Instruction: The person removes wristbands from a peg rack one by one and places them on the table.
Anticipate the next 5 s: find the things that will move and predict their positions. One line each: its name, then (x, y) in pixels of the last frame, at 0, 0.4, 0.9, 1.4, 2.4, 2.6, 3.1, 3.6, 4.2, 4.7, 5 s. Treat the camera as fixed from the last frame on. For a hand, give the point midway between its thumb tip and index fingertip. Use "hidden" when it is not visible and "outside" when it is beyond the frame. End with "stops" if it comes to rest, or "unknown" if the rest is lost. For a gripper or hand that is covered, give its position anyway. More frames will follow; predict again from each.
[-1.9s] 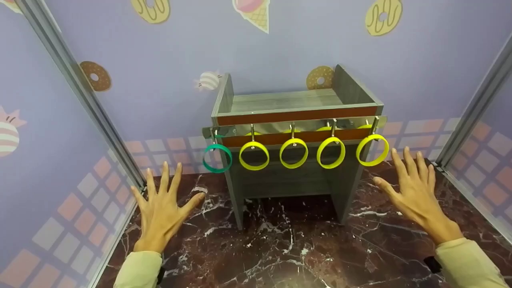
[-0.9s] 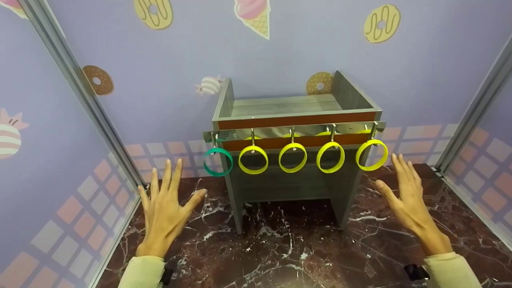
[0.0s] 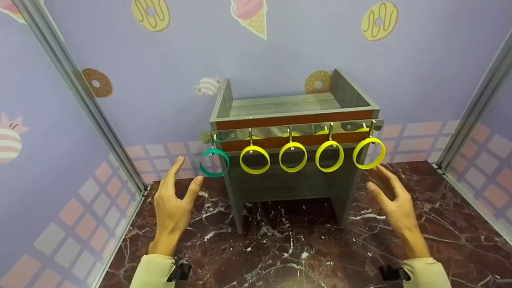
green wristband: (214, 163) (214, 163) (214, 163) (213, 163) (214, 160) (213, 159) (205, 166) (205, 181) (209, 201) (213, 213) (215, 218)
left hand: (189, 165) (188, 162) (189, 161) (196, 160) (196, 160) (195, 159) (186, 168) (187, 183) (193, 200) (198, 209) (200, 213)
right hand: (371, 171) (359, 179) (353, 183) stops

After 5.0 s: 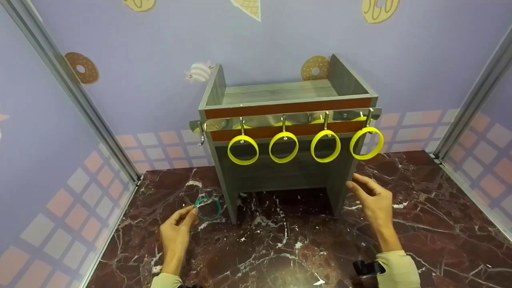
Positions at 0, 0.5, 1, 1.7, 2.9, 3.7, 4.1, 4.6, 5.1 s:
green wristband: (208, 209) (212, 220) (214, 225) stops
yellow wristband: (242, 150) (242, 150) (242, 150) (242, 150) (242, 150) (244, 151) (240, 147) (204, 165) (189, 202)
left hand: (192, 204) (199, 213) (201, 219) (202, 224) (213, 178) (234, 152) (227, 146) (190, 165) (175, 197)

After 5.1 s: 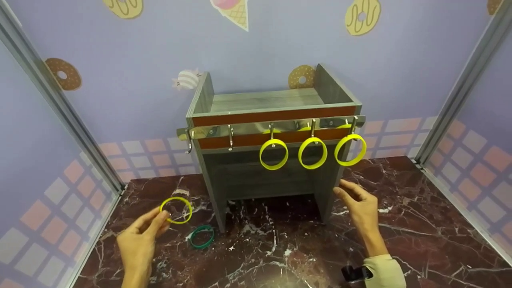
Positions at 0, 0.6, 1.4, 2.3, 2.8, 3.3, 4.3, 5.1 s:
yellow wristband: (176, 210) (173, 237) (176, 239) stops
yellow wristband: (274, 154) (274, 154) (274, 154) (274, 154) (274, 154) (274, 154) (262, 162) (198, 201)
left hand: (162, 206) (160, 234) (164, 238) (204, 192) (238, 167) (255, 156) (247, 161) (184, 200)

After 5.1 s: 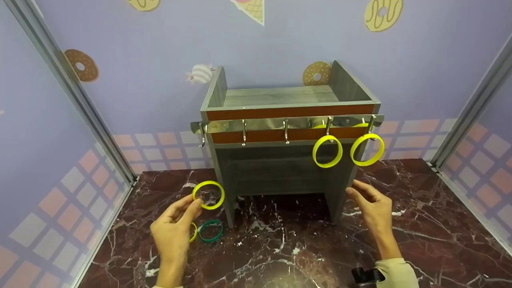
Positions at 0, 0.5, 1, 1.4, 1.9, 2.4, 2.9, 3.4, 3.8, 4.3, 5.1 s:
yellow wristband: (209, 195) (181, 207) (168, 223) (163, 229) (165, 232) stops
left hand: (195, 194) (168, 206) (153, 221) (148, 228) (154, 233) (153, 231) (205, 200) (229, 183) (259, 171) (302, 157) (318, 147)

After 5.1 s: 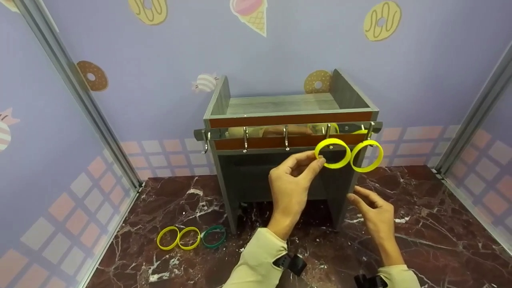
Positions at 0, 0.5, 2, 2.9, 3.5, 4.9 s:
yellow wristband: (332, 154) (279, 176) (158, 212) (140, 234) (144, 239) (146, 240)
left hand: (318, 153) (266, 180) (148, 214) (129, 235) (134, 242) (144, 223)

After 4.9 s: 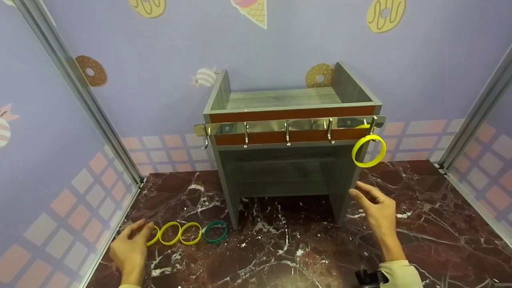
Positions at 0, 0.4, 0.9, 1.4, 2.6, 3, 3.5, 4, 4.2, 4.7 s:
left hand: (146, 218) (168, 197) (209, 180) (243, 174) (324, 163) (337, 159) (349, 155) (354, 152) (353, 149) (355, 146)

